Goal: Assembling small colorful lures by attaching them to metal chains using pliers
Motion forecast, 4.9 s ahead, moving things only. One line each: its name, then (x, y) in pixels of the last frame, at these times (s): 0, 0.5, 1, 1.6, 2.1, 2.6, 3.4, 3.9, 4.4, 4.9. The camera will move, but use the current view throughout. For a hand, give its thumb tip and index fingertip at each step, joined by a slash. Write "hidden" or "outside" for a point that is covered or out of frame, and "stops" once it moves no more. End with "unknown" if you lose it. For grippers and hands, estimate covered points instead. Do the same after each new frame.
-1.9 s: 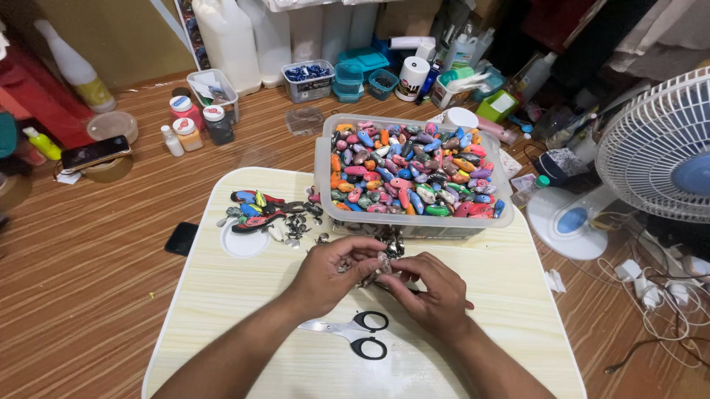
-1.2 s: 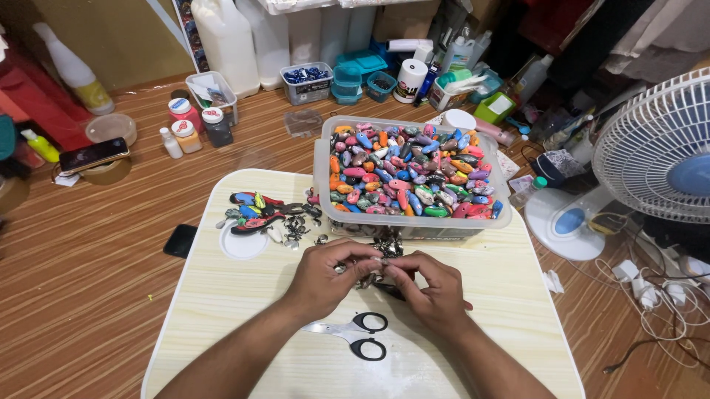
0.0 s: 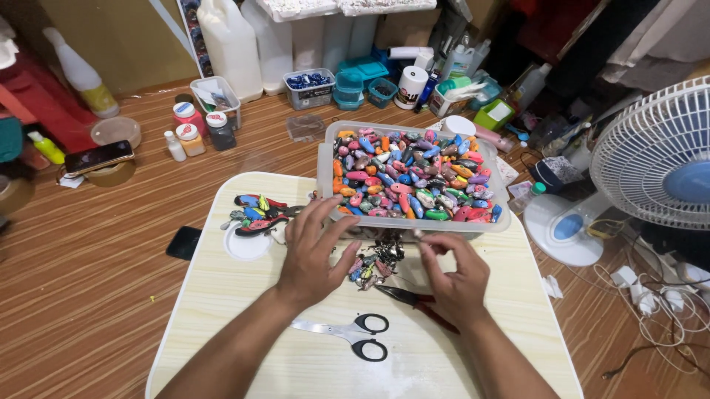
green lure body: hidden hidden hidden hidden hidden hidden (379, 187) (379, 187) (378, 192) (356, 205)
small grey lure with hook: (418, 235) (454, 172) (413, 170) hidden hidden hidden hidden hidden hidden hidden
blue lure body: hidden hidden hidden hidden hidden hidden hidden (390, 182) (389, 195) (384, 197)
right hand: (420, 242)/(423, 237) (447, 190)/(454, 173) (411, 182)/(410, 173) (384, 188)/(378, 184) (377, 197)/(370, 191) (382, 196)/(379, 191) (395, 184)/(396, 178) (404, 178)/(392, 174) (384, 193)/(399, 177) (380, 203)/(374, 189)

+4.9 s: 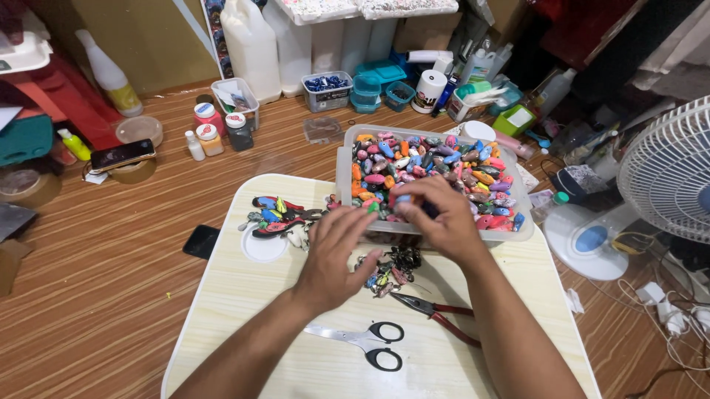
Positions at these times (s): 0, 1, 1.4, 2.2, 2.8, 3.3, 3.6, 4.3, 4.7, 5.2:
black-handled scissors: (362, 339) (362, 339) (362, 339) (362, 339) (362, 339) (362, 339) (358, 345) (449, 246) (409, 271) (383, 287)
green lure body: (374, 208) (363, 217) (363, 221) (358, 230) (365, 250) (370, 265) (356, 280) (357, 305) stops
pink-red lure body: hidden hidden (409, 179) (392, 201) (376, 224) (386, 264) (373, 276) (366, 239) (357, 230) (350, 226)
blue lure body: (404, 201) (411, 194) (415, 191) (414, 201) hidden hidden hidden hidden hidden hidden
left hand: (378, 249)/(380, 213) (362, 237)/(360, 202) (363, 238)/(363, 208) (365, 236)/(361, 218) (370, 241)/(380, 227) (380, 270)/(396, 249) (375, 283)/(370, 273) (362, 244)/(377, 232) (354, 235)/(365, 217) (339, 226)/(356, 208)
right hand: (400, 207)/(393, 193) (403, 194)/(404, 178) (414, 192)/(421, 186) (397, 205)/(397, 195) (413, 195)/(406, 184) (397, 294)/(397, 295) (391, 366)/(397, 344) (430, 294)/(429, 290) (407, 312)/(404, 313) (386, 329)/(385, 326)

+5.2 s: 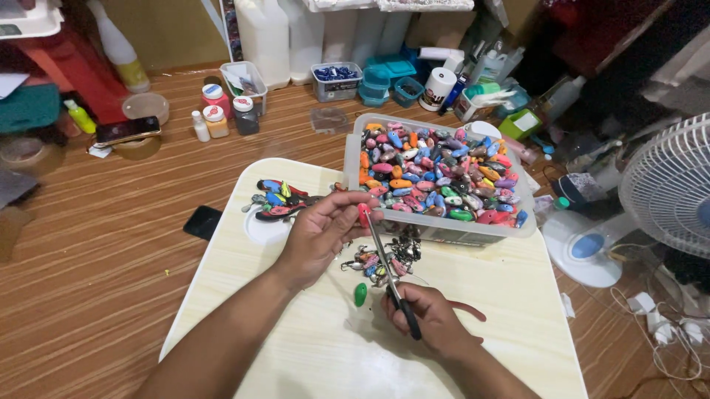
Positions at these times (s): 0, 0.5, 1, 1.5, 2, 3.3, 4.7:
pink-red lure body: (364, 214) (359, 212) (357, 215) (357, 218) (353, 219) (348, 215) (347, 212)
left hand: (354, 214)/(370, 197) (352, 214)/(367, 198) (349, 219)/(363, 205) (350, 217)/(361, 204) (350, 214)/(360, 204) (346, 215)/(354, 204) (342, 217)/(353, 203)
right hand: (391, 317)/(390, 315) (389, 318)/(386, 315) (387, 312)/(385, 314) (389, 314)/(387, 316) (393, 311)/(392, 318) (399, 305)/(404, 323) (409, 312)/(403, 324)

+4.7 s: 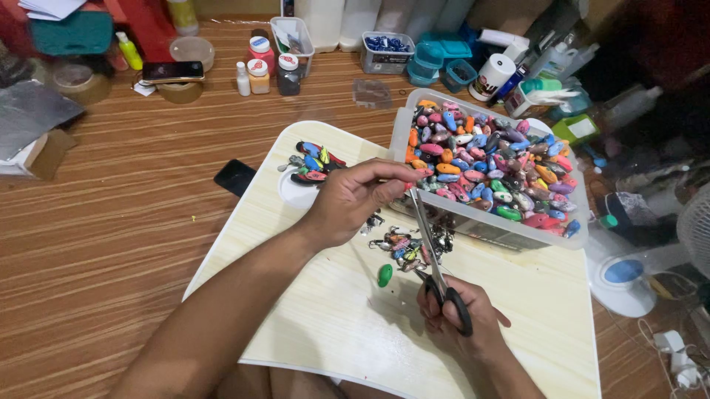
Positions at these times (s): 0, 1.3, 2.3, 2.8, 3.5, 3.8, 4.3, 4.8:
black-handled scissors: (436, 267) (438, 252) (439, 253) (439, 253) (435, 256) (434, 257) (618, 234) (640, 223)
pink-red lure body: (406, 186) (419, 225) (420, 224) (421, 227) (415, 235) (417, 237) (406, 219) (398, 205)
left hand: (399, 190)/(413, 177) (415, 233)/(415, 210) (411, 236)/(416, 210) (414, 238)/(416, 215) (415, 235)/(414, 215) (415, 233)/(415, 213) (403, 202)/(409, 173) (402, 197)/(411, 179)
right hand: (447, 302)/(433, 313) (439, 294)/(467, 283) (445, 297)/(471, 283) (444, 298)/(471, 284) (439, 300)/(463, 296) (440, 303)/(461, 296) (588, 244)/(577, 254) (613, 243)/(596, 249)

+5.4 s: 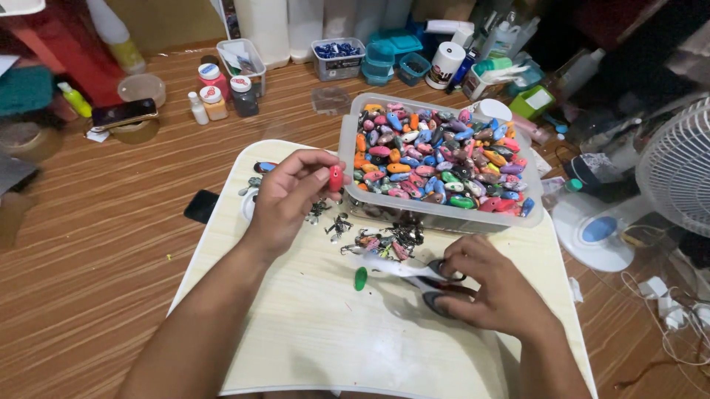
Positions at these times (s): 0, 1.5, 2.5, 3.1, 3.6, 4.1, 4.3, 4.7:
black-handled scissors: (415, 275) (361, 326) stops
red-handled needle-nose pliers: (444, 289) (444, 289) (444, 289) (444, 289) (432, 292) (469, 246) (442, 264) (474, 250)
pink-red lure body: (335, 178) (355, 189) hidden (341, 228) (339, 228) (351, 230) (362, 238) (366, 251)
metal hook with chain link: hidden hidden hidden hidden hidden (387, 230) (401, 251) (414, 254)
left hand: (324, 176)/(334, 160) (359, 211)/(364, 203) (357, 238)/(368, 226) (348, 235)/(351, 236) (367, 247)/(371, 231) (380, 236)/(384, 224) (394, 247)/(394, 236) (404, 255)/(406, 246)
right hand: (442, 303)/(445, 284) (421, 276)/(419, 262) (429, 249)/(428, 242) (435, 241)/(448, 225) (453, 324)/(453, 292) (446, 255)/(434, 252) (411, 263)/(412, 250) (436, 252)/(430, 261)

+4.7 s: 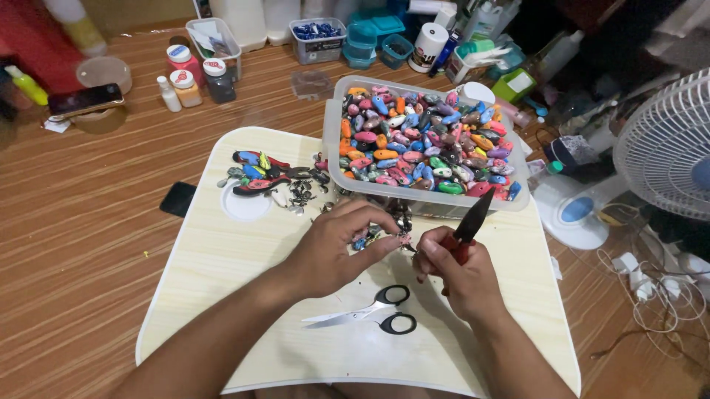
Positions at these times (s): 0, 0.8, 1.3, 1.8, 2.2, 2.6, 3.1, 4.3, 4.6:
red-handled needle-nose pliers: (465, 236) (466, 300) (459, 312) (461, 311) (469, 306) (465, 312) (463, 315) (454, 311) (461, 299)
pink-red lure body: (356, 241) (370, 273) (373, 278) (374, 287) (382, 276) (385, 292) (383, 294) (360, 262) (355, 264)
metal hook with chain link: (406, 243) (405, 274) (408, 281) (408, 282) (414, 279) (411, 290) (410, 289) (407, 272) (398, 283)
left hand: (396, 244)/(397, 234) (394, 291)/(415, 273) (395, 296)/(417, 281) (402, 297)/(425, 283) (409, 296)/(426, 276) (408, 305)/(427, 291) (406, 305)/(422, 293) (399, 270)/(400, 271) (397, 274)/(393, 281)
right hand: (427, 239)/(420, 248) (473, 318)/(457, 295) (457, 325)/(448, 322) (459, 326)/(456, 326) (460, 317)/(460, 321) (461, 323)/(455, 326) (460, 331)/(460, 339) (425, 289)/(425, 282) (465, 300)/(457, 286)

